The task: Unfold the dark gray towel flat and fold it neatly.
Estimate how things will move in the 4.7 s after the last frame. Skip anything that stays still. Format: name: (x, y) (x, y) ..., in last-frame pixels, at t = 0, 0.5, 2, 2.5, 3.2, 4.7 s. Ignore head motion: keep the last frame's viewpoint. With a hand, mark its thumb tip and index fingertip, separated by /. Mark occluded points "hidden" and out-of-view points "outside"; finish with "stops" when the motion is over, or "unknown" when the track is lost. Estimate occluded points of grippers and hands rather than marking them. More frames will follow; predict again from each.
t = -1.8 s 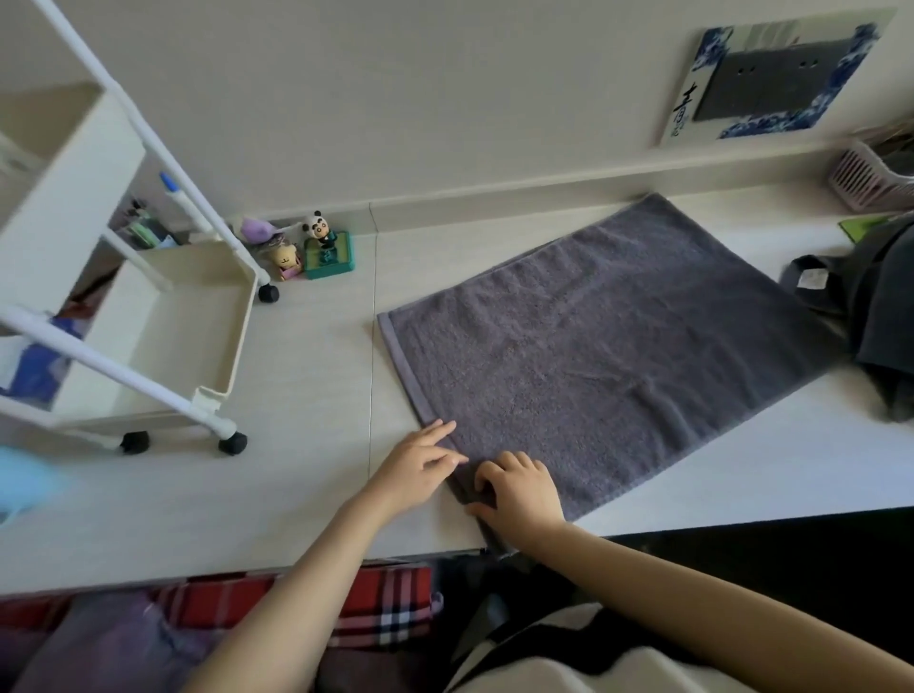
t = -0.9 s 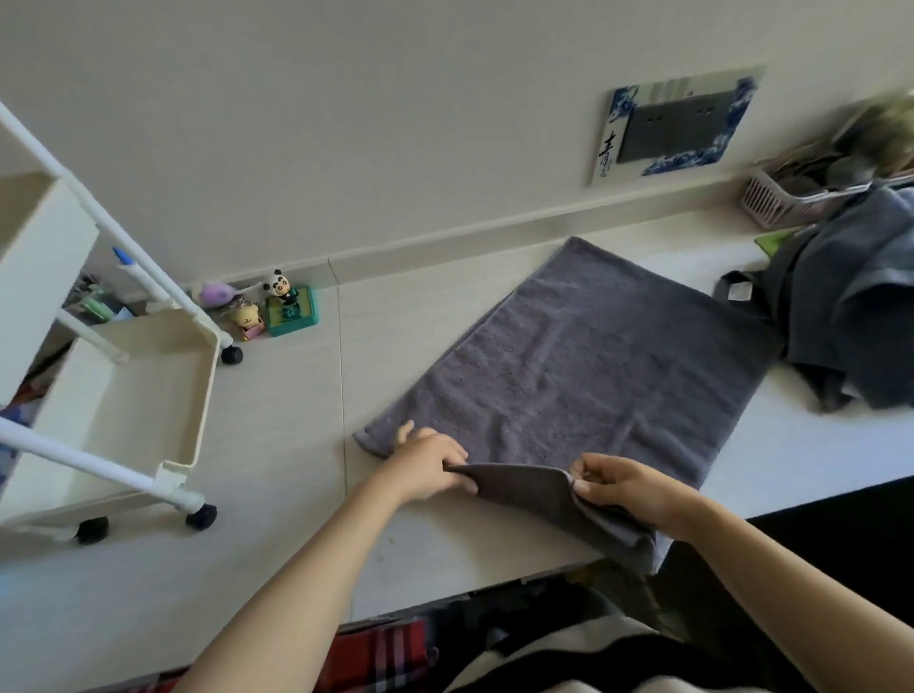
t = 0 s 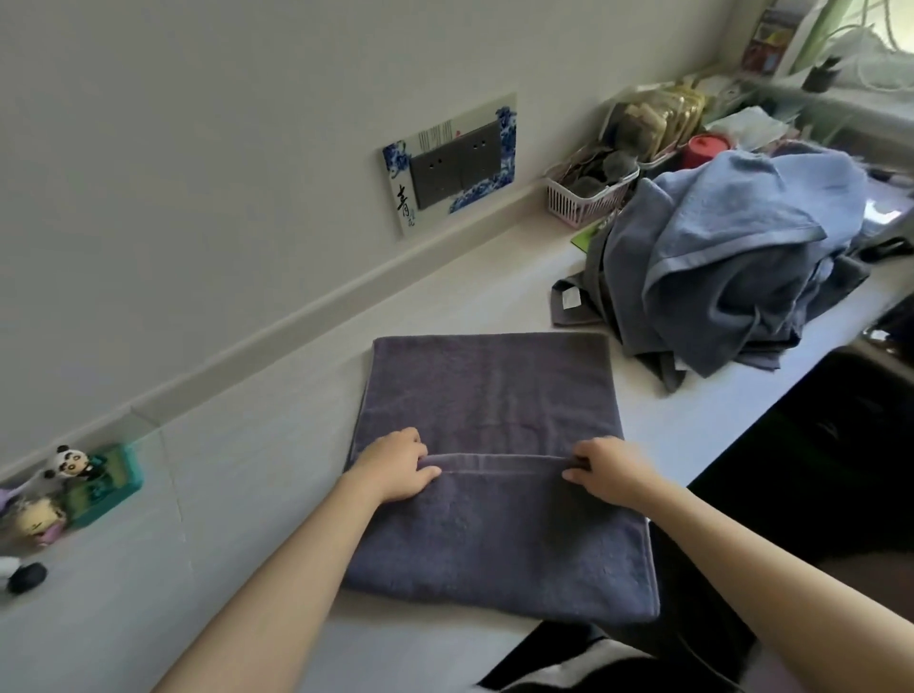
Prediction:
dark gray towel: (497, 472) (496, 457) (485, 452) (483, 446) (481, 454) (479, 452)
left hand: (441, 463)/(421, 466) (430, 435)/(419, 442) (410, 463)/(407, 448) (490, 512)/(479, 476) (472, 549)/(462, 522) (421, 376)/(413, 403)
right hand: (562, 466)/(576, 470) (556, 436)/(569, 435) (551, 407)/(559, 407) (510, 484)/(503, 464) (537, 513)/(531, 497) (466, 362)/(493, 379)

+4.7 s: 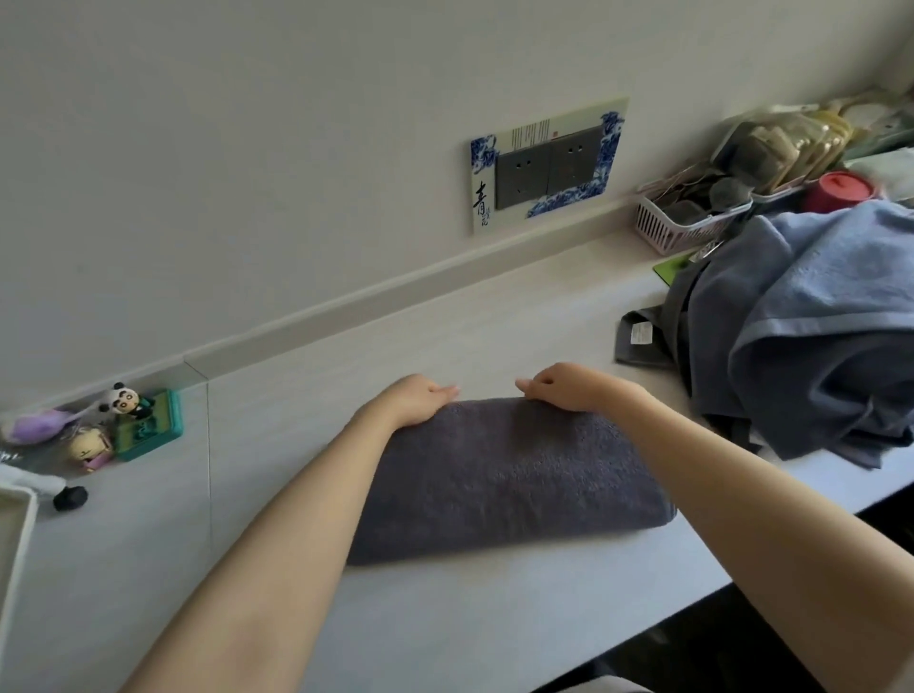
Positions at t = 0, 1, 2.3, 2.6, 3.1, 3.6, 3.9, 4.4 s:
dark gray towel: (507, 479) (493, 470) (564, 455) (556, 434) (588, 442) (574, 448) (570, 450) (528, 470)
left hand: (462, 390)/(449, 414) (416, 452)/(391, 430) (587, 399)/(544, 384) (644, 400)/(614, 384) (585, 394)/(584, 379) (579, 418)/(546, 384) (571, 420)/(542, 385) (509, 472)/(498, 483)
right hand: (514, 386)/(538, 408) (538, 425)/(549, 390) (650, 428)/(628, 434) (680, 410)/(633, 431) (640, 449)/(638, 435) (633, 426)/(636, 408) (631, 431)/(631, 416) (565, 450)/(568, 454)

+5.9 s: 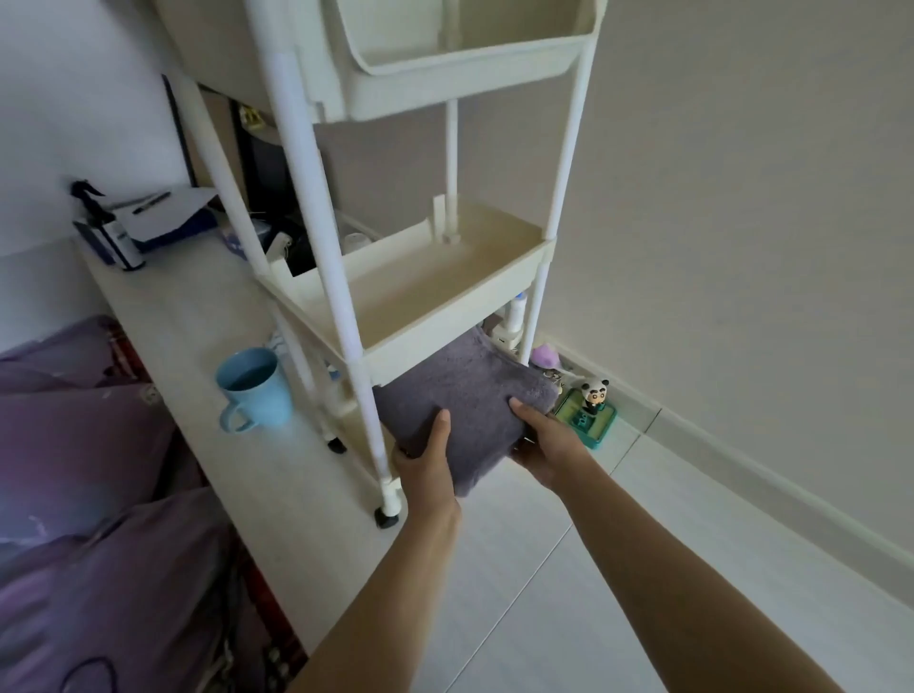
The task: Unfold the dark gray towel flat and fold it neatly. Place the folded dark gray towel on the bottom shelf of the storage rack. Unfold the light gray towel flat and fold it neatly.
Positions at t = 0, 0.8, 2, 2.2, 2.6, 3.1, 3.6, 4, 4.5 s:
dark gray towel: (460, 400) (448, 394) hidden hidden hidden hidden (432, 393) stops
left hand: (450, 407)/(416, 413) (448, 430)/(416, 408) outside unknown

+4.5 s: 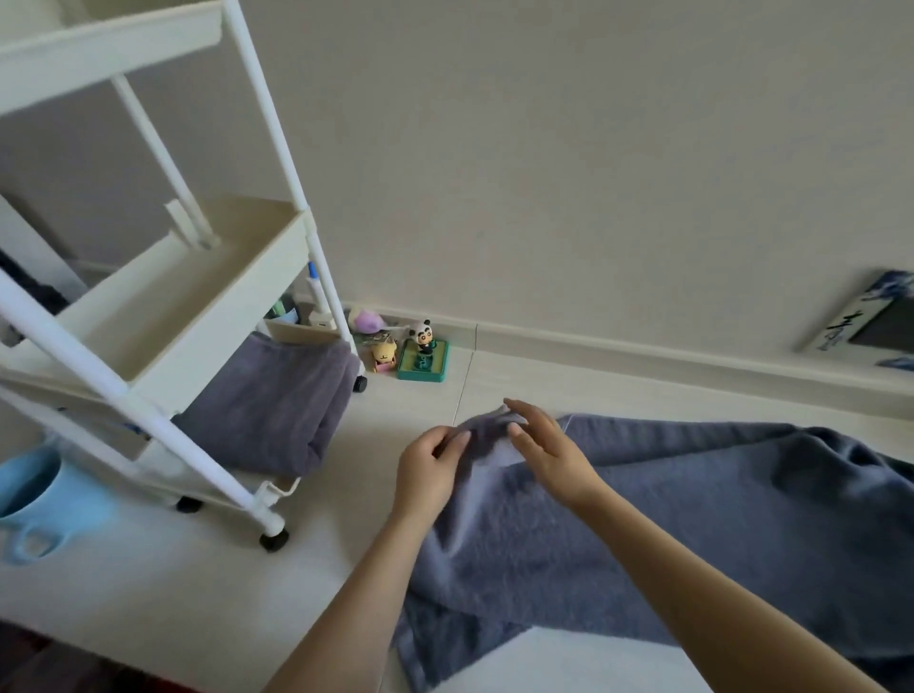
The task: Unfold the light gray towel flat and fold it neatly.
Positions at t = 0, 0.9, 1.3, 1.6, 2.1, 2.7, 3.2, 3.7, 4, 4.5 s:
light gray towel: (700, 529) (659, 509) (671, 495) (662, 500) (681, 509) (669, 510) (676, 547) (670, 548) (668, 560) (669, 564)
left hand: (463, 432)/(465, 448) (480, 472)/(458, 450) (487, 454)/(479, 436) (495, 553)/(479, 559) (491, 586)/(480, 583) (452, 611)/(444, 608) (461, 599)/(452, 577) (484, 598)/(460, 538) (471, 599)/(453, 532) (475, 603)/(452, 552)
right hand: (510, 426)/(503, 400) (568, 454)/(582, 426) (570, 461)/(572, 443) (576, 584)/(578, 556) (583, 560)/(587, 548) (584, 576)/(586, 558) (588, 635)/(587, 603) (617, 620)/(636, 565) (607, 638)/(659, 594) (628, 625)/(652, 576)

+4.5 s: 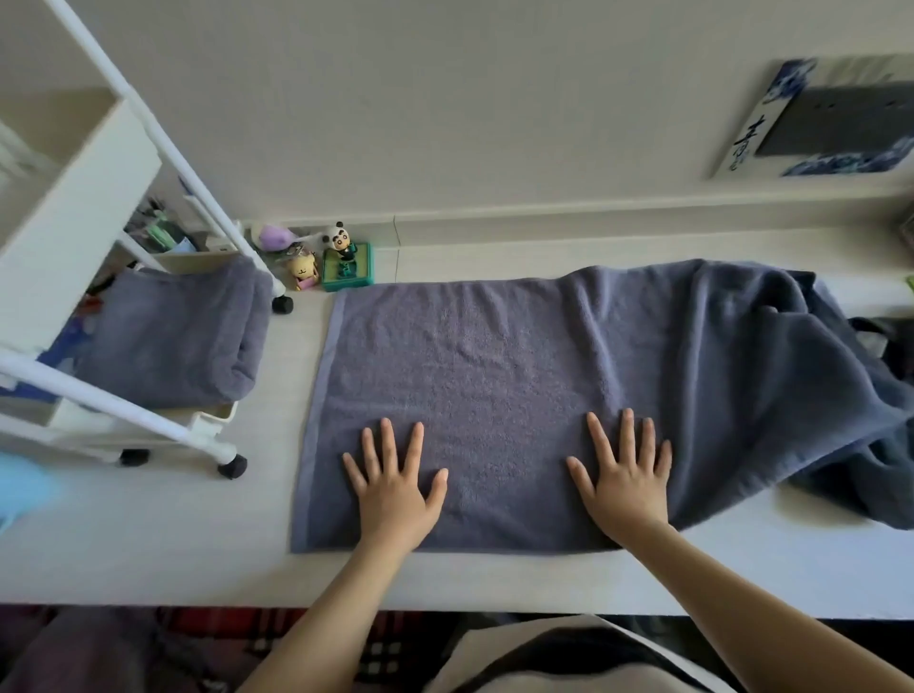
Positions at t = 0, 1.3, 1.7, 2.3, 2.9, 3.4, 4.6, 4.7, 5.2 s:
light gray towel: (607, 400) (582, 394) (600, 386) (762, 406) (896, 401) outside outside outside outside
left hand: (440, 475)/(414, 440) (844, 403)/(800, 387) (877, 385)/(816, 370) outside outside outside outside outside outside
right hand: (573, 455)/(594, 414) outside (888, 367)/(873, 368) outside outside outside outside outside outside

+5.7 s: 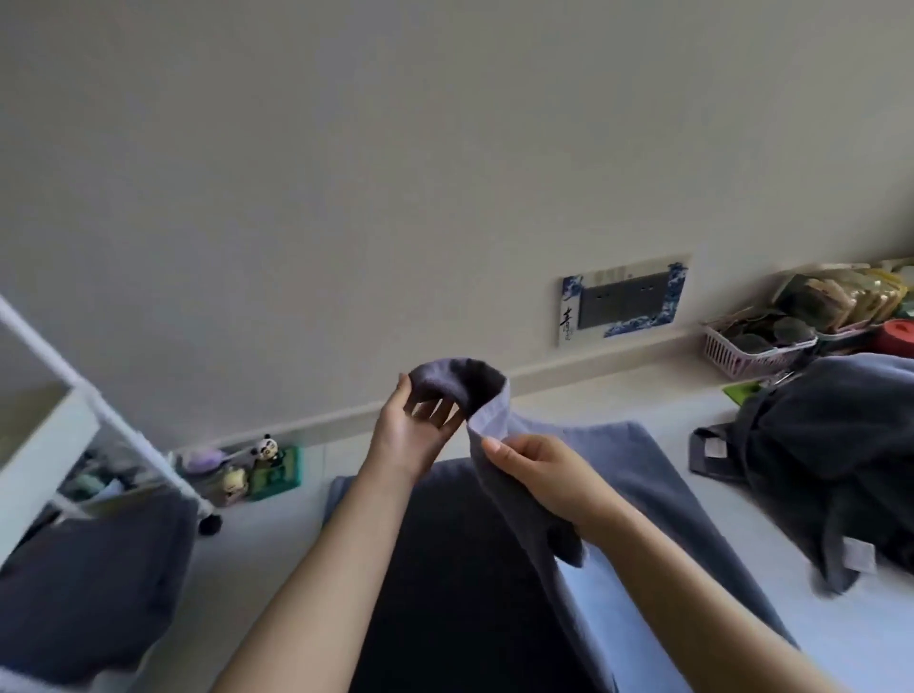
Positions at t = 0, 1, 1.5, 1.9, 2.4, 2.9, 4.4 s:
light gray towel: (536, 564) (518, 606) (524, 597) (491, 607) (493, 610) (487, 615) (499, 591)
left hand: (416, 372)/(442, 373) (366, 647)/(366, 670) (358, 593)/(370, 600) (280, 557)/(287, 571) (263, 687)/outside (253, 692)/outside (361, 588)/(333, 593)
right hand: (481, 436)/(502, 483) (435, 643)/(431, 654) (505, 639)/(507, 631) (525, 636)/(535, 606) outside/(521, 664) outside (455, 651)/(465, 604)

